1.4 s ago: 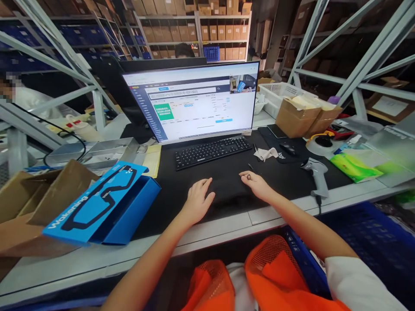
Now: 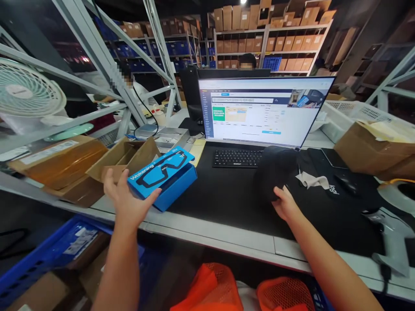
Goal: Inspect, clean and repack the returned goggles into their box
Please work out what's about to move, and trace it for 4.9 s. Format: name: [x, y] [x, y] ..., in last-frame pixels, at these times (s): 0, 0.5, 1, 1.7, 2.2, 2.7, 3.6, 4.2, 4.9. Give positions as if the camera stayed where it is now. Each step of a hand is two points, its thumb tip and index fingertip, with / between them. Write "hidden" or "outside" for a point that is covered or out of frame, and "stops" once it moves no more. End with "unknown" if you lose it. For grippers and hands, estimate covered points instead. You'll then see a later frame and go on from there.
black goggles case: [276, 174] [279, 174] [269, 179] [254, 186] [250, 188] [251, 189] hidden hidden hidden
blue goggles box: [165, 177] [166, 177] [214, 178] [255, 184] [252, 182] [253, 191] [253, 206] [255, 191] [256, 179]
left hand: [162, 190]/[133, 171] [154, 185]/[145, 175] [183, 162]/[187, 154] [244, 164]/[243, 160] [236, 155]/[237, 154] unknown

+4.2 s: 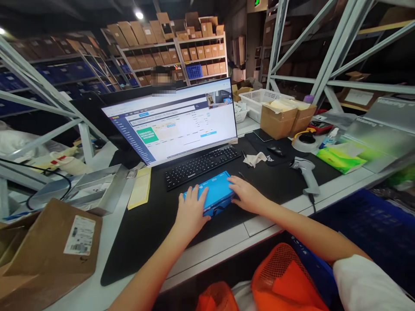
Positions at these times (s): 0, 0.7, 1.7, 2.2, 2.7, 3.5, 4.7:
blue goggles box: [214, 194] [209, 184] [224, 199] [224, 200] [225, 199] [218, 200] [218, 200]
yellow sticker sheet: [139, 187] [139, 187] [145, 187] [140, 187] [134, 187] [177, 183] [188, 164]
left hand: [207, 215]/[208, 188] [187, 181]/[209, 185] [150, 174]/[136, 177] unknown
right hand: [236, 200]/[228, 189] [226, 184]/[214, 179] [222, 186]/[221, 177] [223, 186]/[221, 177] [223, 186]/[221, 177] [193, 166]/[200, 173] [199, 165]/[203, 173]

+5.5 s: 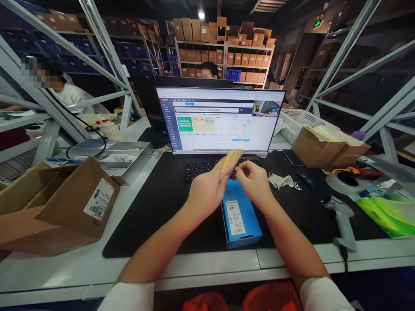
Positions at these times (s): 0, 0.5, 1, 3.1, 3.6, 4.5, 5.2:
yellow sticker sheet: [229, 165] [193, 159] [199, 159] [156, 178] stops
gray barcode scanner: [342, 221] [342, 221] [342, 221] [379, 234] [302, 229] [347, 216] [347, 216]
left hand: [224, 175]/[222, 157] [192, 161]/[184, 139] [196, 162]/[191, 139] [212, 206]/[214, 202] [209, 206]/[212, 203] [210, 209]/[213, 207] [207, 208]/[211, 206]
right hand: [237, 169]/[238, 175] [250, 203]/[251, 207] [254, 222]/[255, 227] [367, 230]/[350, 227] [300, 251]/[291, 239] [303, 186]/[306, 183] [295, 175]/[302, 170]

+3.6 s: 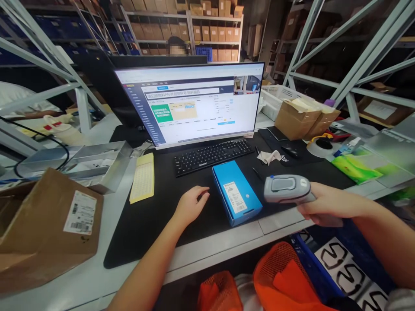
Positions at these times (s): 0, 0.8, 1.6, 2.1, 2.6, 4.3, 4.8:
gray barcode scanner: [295, 192] [326, 174] [326, 174] [326, 174] [326, 174] [303, 207] [301, 175]
left hand: [207, 193]/[210, 189] [208, 195]/[211, 193] [206, 195]/[209, 193] [210, 199]/[214, 196] [212, 201]/[216, 198] [217, 202]/[220, 199] [218, 206]/[221, 204]
right hand: [296, 210]/[287, 203] [289, 156]/[291, 153] [281, 149]/[286, 143] [283, 148]/[285, 144] [279, 148]/[281, 144] [304, 224]/[286, 213] [296, 185]/[294, 181]

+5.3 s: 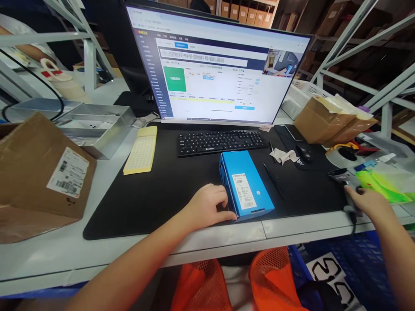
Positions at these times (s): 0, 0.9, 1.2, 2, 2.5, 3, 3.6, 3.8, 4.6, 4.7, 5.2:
blue goggles box: [245, 184] [245, 183] [246, 187] [246, 187] [246, 187] [246, 187] [245, 188] [245, 188] [247, 202] [240, 198] [222, 188]
black computer mouse: [303, 153] [303, 153] [302, 150] [304, 150] [306, 153] [306, 153] [317, 152] [317, 152] [317, 152] [317, 152] [305, 150]
small round white sticker: [258, 192] [258, 192] [258, 192] [258, 192] [258, 192] [258, 192] [258, 192] [257, 192] [264, 219] [256, 211] [228, 191]
left hand: [239, 220]/[221, 209] [240, 218]/[228, 212] [233, 208]/[225, 206] unknown
right hand: [345, 184]/[352, 191] [276, 191]/[259, 175] [296, 149]/[296, 147] [297, 152]/[300, 146] [300, 151]/[302, 147] [300, 151]/[302, 147] [262, 161]/[254, 152] [253, 176]/[248, 163] [264, 212]/[259, 173] [265, 200]/[252, 169] [298, 151]/[304, 145]

